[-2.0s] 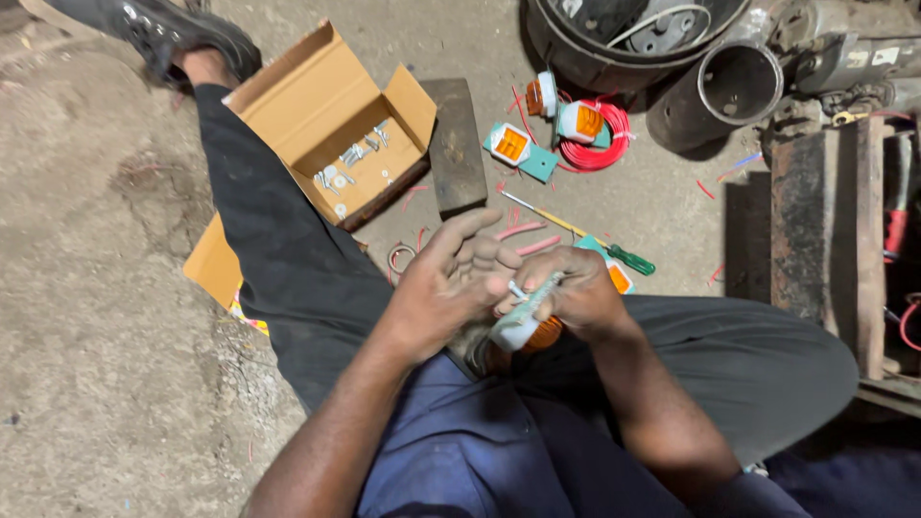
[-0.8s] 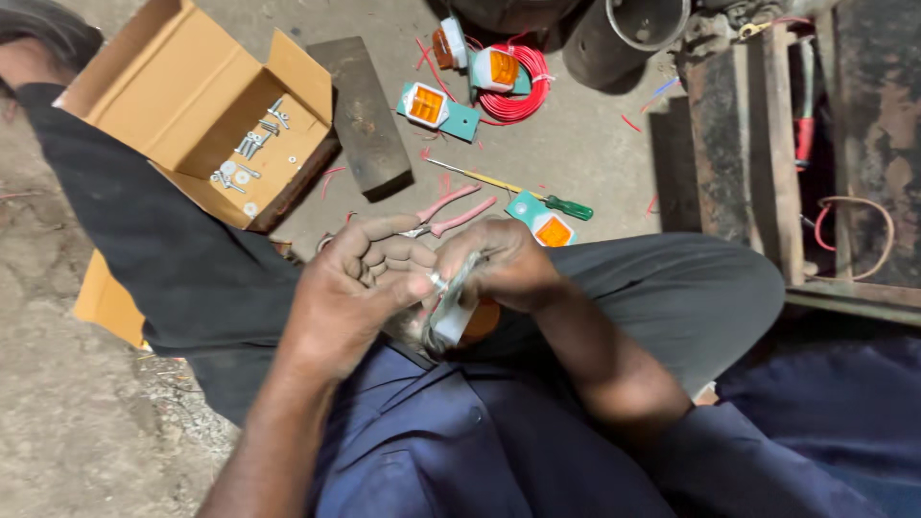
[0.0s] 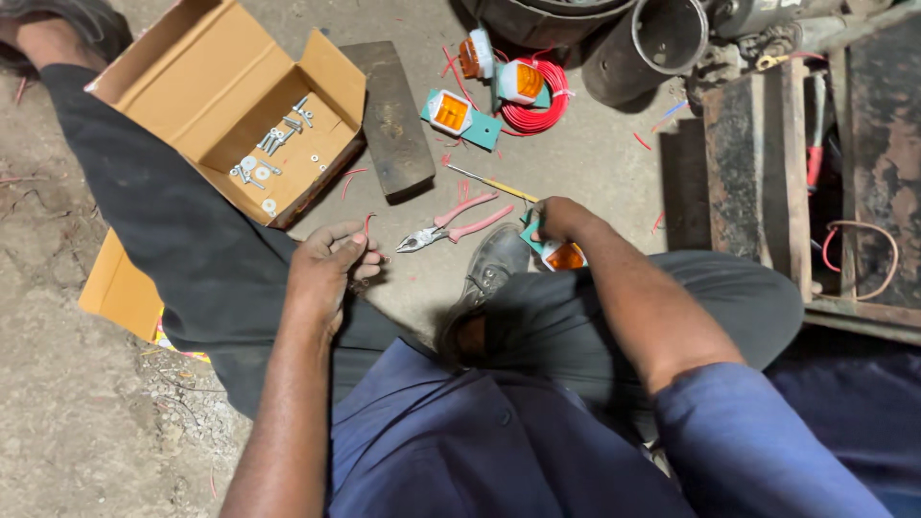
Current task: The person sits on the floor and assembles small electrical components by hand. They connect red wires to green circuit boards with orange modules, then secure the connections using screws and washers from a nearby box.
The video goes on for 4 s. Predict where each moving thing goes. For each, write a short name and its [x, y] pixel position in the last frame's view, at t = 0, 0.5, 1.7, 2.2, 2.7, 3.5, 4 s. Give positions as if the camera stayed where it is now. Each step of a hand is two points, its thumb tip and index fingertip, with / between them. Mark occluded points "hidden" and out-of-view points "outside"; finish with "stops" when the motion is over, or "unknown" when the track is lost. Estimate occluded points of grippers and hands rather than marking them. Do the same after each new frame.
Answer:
orange lamp on green plate: [544, 242] [543, 221] stops
left hand: [362, 235]/[367, 228] [379, 228]/[377, 222] [403, 197]/[399, 192] [373, 207]/[360, 202] [382, 219]/[381, 217] [310, 169]/[308, 171] [365, 213]/[365, 211]
right hand: [534, 239]/[535, 226] [550, 226]/[554, 215] [685, 306]/[771, 242] unknown

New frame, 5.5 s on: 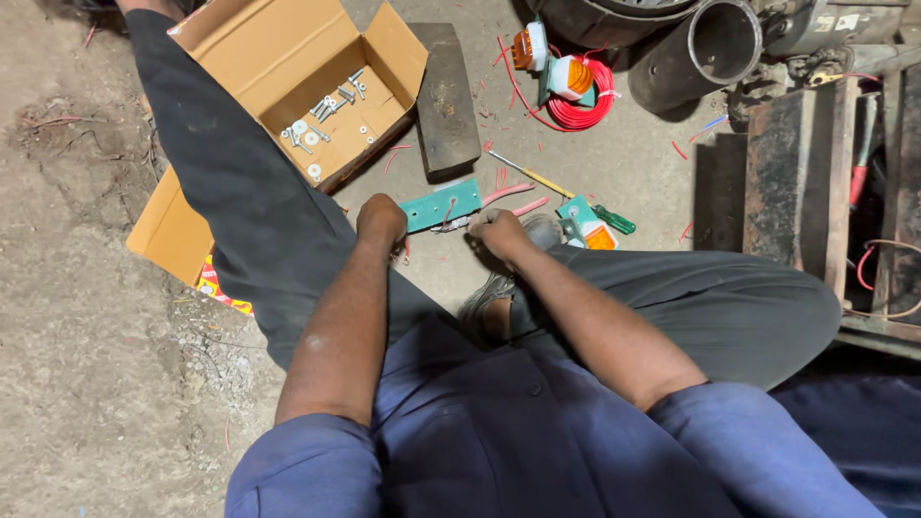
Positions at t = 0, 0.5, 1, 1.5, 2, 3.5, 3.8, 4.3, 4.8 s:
short red wire piece: [406, 250] [436, 251] [441, 260] [436, 255] hidden [465, 245] [467, 238] stops
left hand: [395, 223]/[396, 224] [421, 208]/[418, 209] [449, 221]/[430, 221] [444, 217]/[430, 217] [404, 188]/[401, 178] [471, 219]/[477, 213] stops
right hand: [465, 224]/[467, 224] [446, 220]/[448, 227] [460, 216]/[457, 215] [466, 214]/[463, 216] [466, 216]/[468, 225] [475, 222]/[475, 226] [476, 216]/[483, 222] [483, 209]/[478, 212] [478, 217]/[478, 223]

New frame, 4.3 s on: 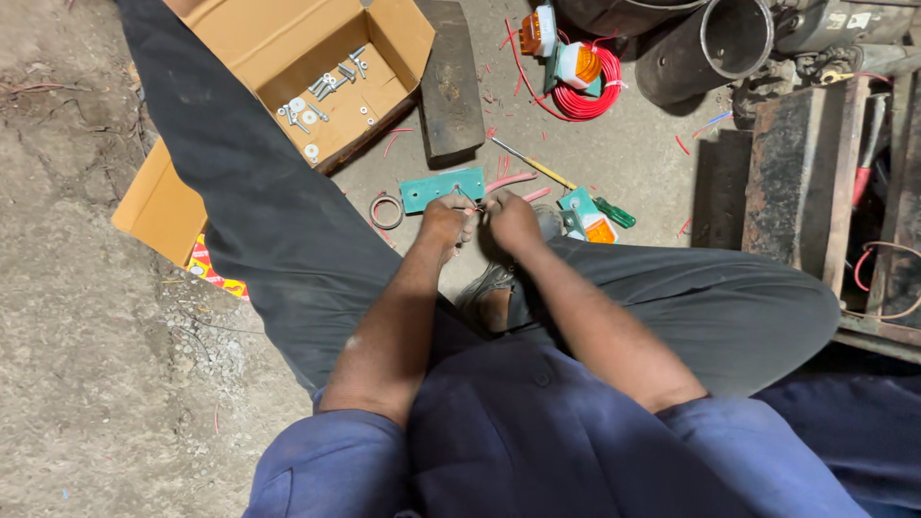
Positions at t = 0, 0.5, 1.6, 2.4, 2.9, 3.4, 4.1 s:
left hand: [471, 207]/[477, 207] [470, 207]/[478, 206] [466, 200]/[472, 200] [464, 193]/[472, 194] [467, 206]/[456, 192] [468, 203]/[447, 195] [391, 192]/[371, 169]
right hand: [482, 197]/[477, 200] [477, 205]/[476, 212] [475, 209]/[480, 205] [470, 192]/[465, 208] [464, 199]/[457, 202] [465, 191]/[460, 196] [453, 200]/[461, 208]

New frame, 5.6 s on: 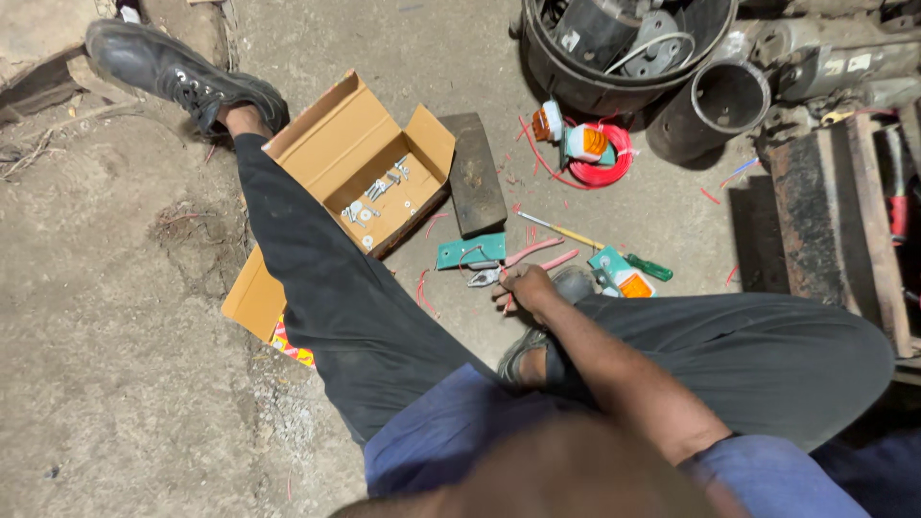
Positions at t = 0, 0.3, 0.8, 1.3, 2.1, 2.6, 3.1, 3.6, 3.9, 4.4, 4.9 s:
left hand: [652, 492]/[624, 383] outside/[667, 466] outside/[685, 453] [492, 284]/[483, 278] [504, 291]/[502, 285] [507, 291]/[498, 292] [530, 272]/[507, 277] [523, 264]/[498, 284] [505, 267]/[483, 277] [512, 294]/[494, 290] [516, 271]/[518, 281]
right hand: [499, 275]/[497, 281] [501, 276]/[498, 281] [504, 277]/[498, 278] [506, 277]/[502, 279] [509, 281]/[506, 281] [513, 279]/[511, 281] [504, 291]/[501, 297] [502, 295]/[498, 307] [500, 294]/[498, 303] [511, 284]/[513, 296] [511, 290]/[515, 291]

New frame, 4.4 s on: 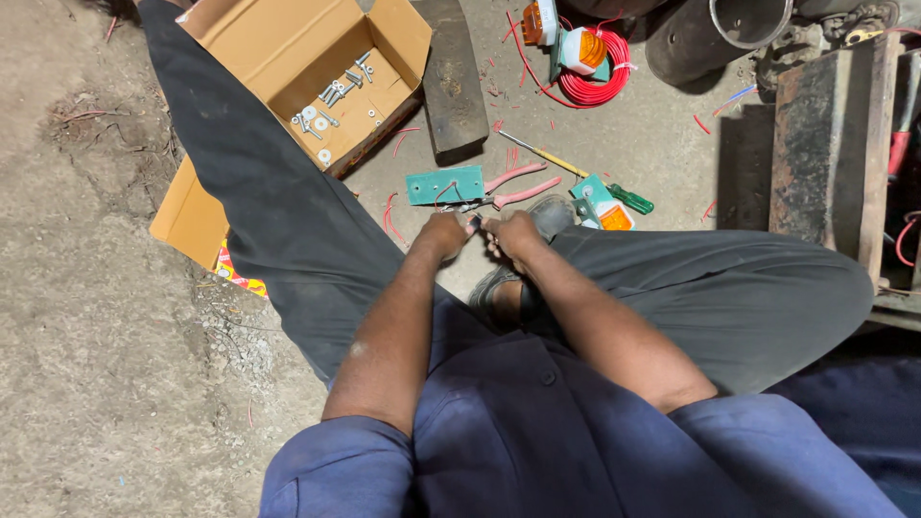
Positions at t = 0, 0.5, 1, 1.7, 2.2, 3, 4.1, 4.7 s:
short red wire piece: [485, 240] [483, 222] [492, 238] [472, 227] [462, 232] [479, 246] [458, 236] [457, 251]
left hand: [481, 226]/[462, 222] [487, 202]/[488, 212] [481, 214]/[484, 229] [486, 191]/[486, 202] [476, 204]/[472, 222] [484, 191]/[479, 217] [468, 223]/[450, 232] [453, 235]/[437, 238]
right hand: [480, 216]/[481, 228] [480, 222]/[484, 223] [477, 218]/[475, 232] [475, 224]/[479, 224] [481, 214]/[489, 224] [468, 218]/[468, 227] [471, 210]/[469, 212] [461, 215]/[454, 218]

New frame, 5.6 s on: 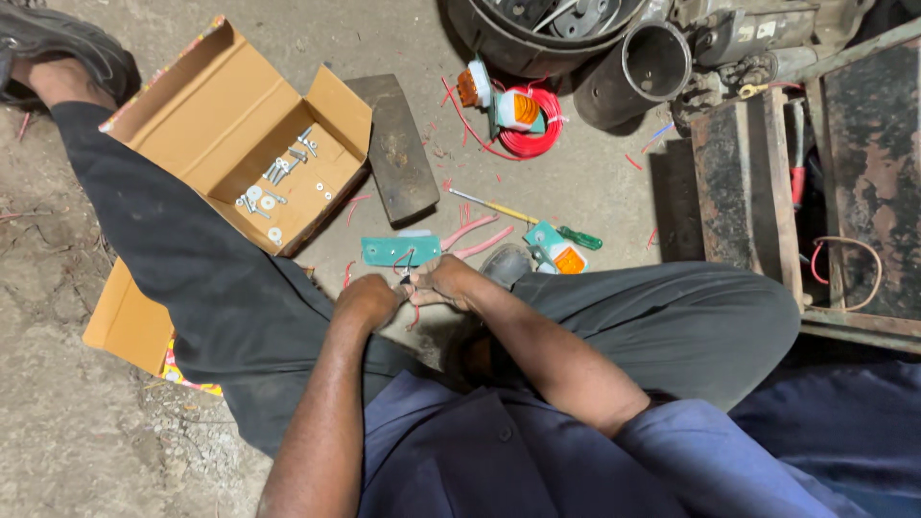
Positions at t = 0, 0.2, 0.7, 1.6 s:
left hand: [408, 290]/[380, 293] [404, 288]/[375, 275] stops

